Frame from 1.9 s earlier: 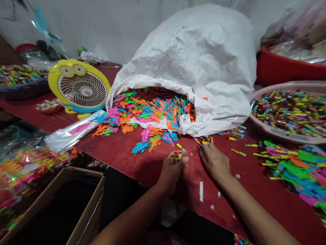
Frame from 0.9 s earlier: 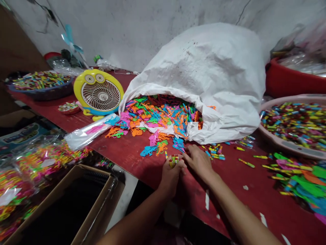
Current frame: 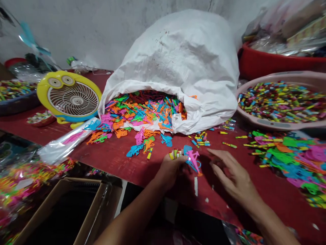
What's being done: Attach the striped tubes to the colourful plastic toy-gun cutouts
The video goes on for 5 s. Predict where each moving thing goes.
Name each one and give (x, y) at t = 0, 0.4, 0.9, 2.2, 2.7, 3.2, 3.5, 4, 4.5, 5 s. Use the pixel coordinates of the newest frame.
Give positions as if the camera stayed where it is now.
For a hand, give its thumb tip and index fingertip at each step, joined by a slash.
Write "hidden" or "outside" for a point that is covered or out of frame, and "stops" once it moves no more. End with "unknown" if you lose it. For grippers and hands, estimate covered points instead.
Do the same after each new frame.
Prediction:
small bunch of striped tubes: (176, 154) (182, 156) (181, 159) (183, 163) (185, 165) (173, 158) (173, 159) (165, 158) (173, 156) (181, 160)
blue and pink toy-gun cutouts: (193, 159) (202, 166) (208, 162) (200, 162) (215, 158) hidden hidden hidden hidden hidden
orange and blue toy-gun cutouts: hidden hidden hidden hidden hidden hidden (166, 126) (170, 135) (187, 153) (201, 166)
left hand: (190, 157)/(186, 163) (192, 157)/(192, 159) (192, 159)/(192, 159) (191, 165)/(188, 166) (192, 161)/(192, 156) (180, 157)/(182, 157) (179, 156)/(182, 158) (171, 152)/(173, 152) (182, 154)/(177, 161) (188, 159)/(185, 166)
right hand: (211, 167)/(203, 155) (204, 171)/(197, 164) (205, 166)/(204, 169) (197, 165)/(198, 171) (216, 157)/(217, 165) (215, 145)/(213, 140) (169, 133)/(166, 128) (176, 138)/(176, 139) (189, 158)/(190, 162) (203, 162)/(203, 164)

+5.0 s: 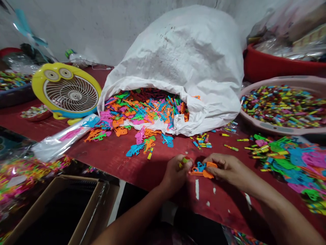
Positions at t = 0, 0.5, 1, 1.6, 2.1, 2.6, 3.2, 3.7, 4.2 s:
small bunch of striped tubes: (183, 162) (186, 160) (189, 165) (190, 168) (189, 167) (170, 157) (166, 158) (185, 165) (186, 166)
orange and blue toy-gun cutouts: (204, 169) (200, 161) (213, 160) (207, 163) (223, 158) hidden hidden hidden hidden
blue toy-gun cutouts: (168, 140) (168, 140) (168, 140) (168, 140) (168, 140) (168, 140) (173, 144) (206, 158) (211, 161)
left hand: (191, 162)/(187, 168) (197, 160)/(195, 168) (200, 167)/(197, 167) (196, 170)/(197, 170) (197, 165)/(198, 160) (177, 156)/(178, 157) (173, 155)/(174, 156) (195, 165)/(196, 163) (198, 166)/(198, 167)
right hand: (206, 165)/(206, 167) (201, 168)/(200, 167) (208, 168)/(207, 168) (202, 172)/(203, 173) (220, 163)/(220, 166) (234, 147)/(234, 142) (177, 147)/(176, 149) (207, 161)/(206, 156) (206, 167)/(207, 167)

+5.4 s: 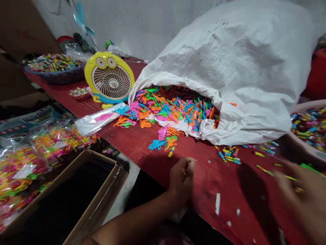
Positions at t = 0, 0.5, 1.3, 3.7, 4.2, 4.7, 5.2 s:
small bunch of striped tubes: (185, 171) (196, 170) (212, 168) hidden hidden hidden hidden
green and orange toy-gun cutouts: (171, 142) (180, 153) (232, 164) hidden hidden hidden hidden
blue toy-gun cutouts: (157, 144) (172, 145) (195, 147) (195, 147) (196, 155) (206, 176) (218, 179)
yellow striped tube: (171, 153) (174, 159) (191, 169) (193, 169) (189, 161) stops
left hand: (191, 163)/(196, 165) (170, 151)/(173, 147) (221, 175)/(220, 166) (194, 171)/(192, 168) (189, 163)/(192, 161) (186, 171)/(198, 161) (196, 164)/(197, 161)
right hand: (232, 167)/(229, 157) (188, 152)/(179, 143) (237, 174)/(231, 174) unknown

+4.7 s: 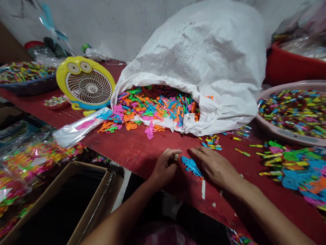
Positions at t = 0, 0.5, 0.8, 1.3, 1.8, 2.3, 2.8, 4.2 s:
blue toy-gun cutouts: (192, 166) (202, 168) (219, 163) (222, 165) (218, 164) (221, 165) (311, 175) hidden
yellow striped tube: (176, 157) (176, 155) (191, 156) (205, 163) (204, 165) (207, 167) (277, 170) hidden
large bunch of striped tubes: hidden hidden hidden (213, 142) (213, 142) (213, 142) (213, 141) (211, 149)
left hand: (173, 165)/(182, 153) (181, 156)/(181, 154) (196, 159)/(197, 160) (209, 166)/(208, 171) (206, 166)/(205, 172) (208, 169)/(210, 169) (207, 134)/(213, 128) (194, 151)/(200, 143)
right hand: (200, 163)/(187, 153) (206, 163)/(200, 163) (222, 169)/(222, 170) (218, 171)/(217, 174) (215, 171)/(215, 178) (224, 169)/(222, 177) outside (226, 156)/(218, 145)

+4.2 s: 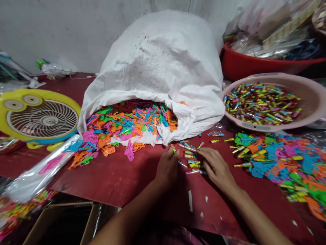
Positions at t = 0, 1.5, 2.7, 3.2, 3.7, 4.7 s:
large bunch of striped tubes: (190, 158) (173, 162) hidden (183, 163) (186, 166) (181, 163)
yellow striped tube: (218, 151) (218, 151) (218, 151) (218, 151) (215, 174) hidden
left hand: (176, 162)/(180, 152) (171, 161)/(170, 161) unknown
right hand: (203, 161)/(195, 152) (205, 175)/(202, 171) (192, 169)/(191, 172) (190, 172)/(187, 171) (225, 178)/(220, 176) (198, 163)/(193, 157)

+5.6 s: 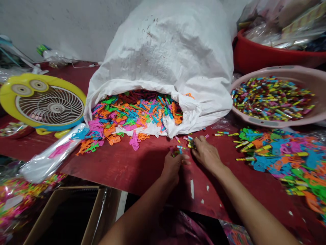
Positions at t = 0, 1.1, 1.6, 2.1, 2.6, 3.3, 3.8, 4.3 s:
large bunch of striped tubes: (177, 152) (179, 151) (175, 150) (176, 151) (182, 160) (181, 161) (179, 157) (176, 156)
left hand: (189, 155)/(184, 154) (188, 150)/(186, 150) (186, 154)/(186, 154) (188, 155)/(187, 152) (192, 164)/(193, 164) (195, 171)/(192, 160) (190, 163)/(187, 161) (185, 158)/(184, 155)
right hand: (194, 149)/(193, 146) (188, 159)/(184, 149) (200, 154)/(197, 155) (190, 160)/(185, 155) (186, 153)/(186, 157) (186, 162)/(184, 159) (189, 151)/(189, 150) (182, 173)/(181, 158)

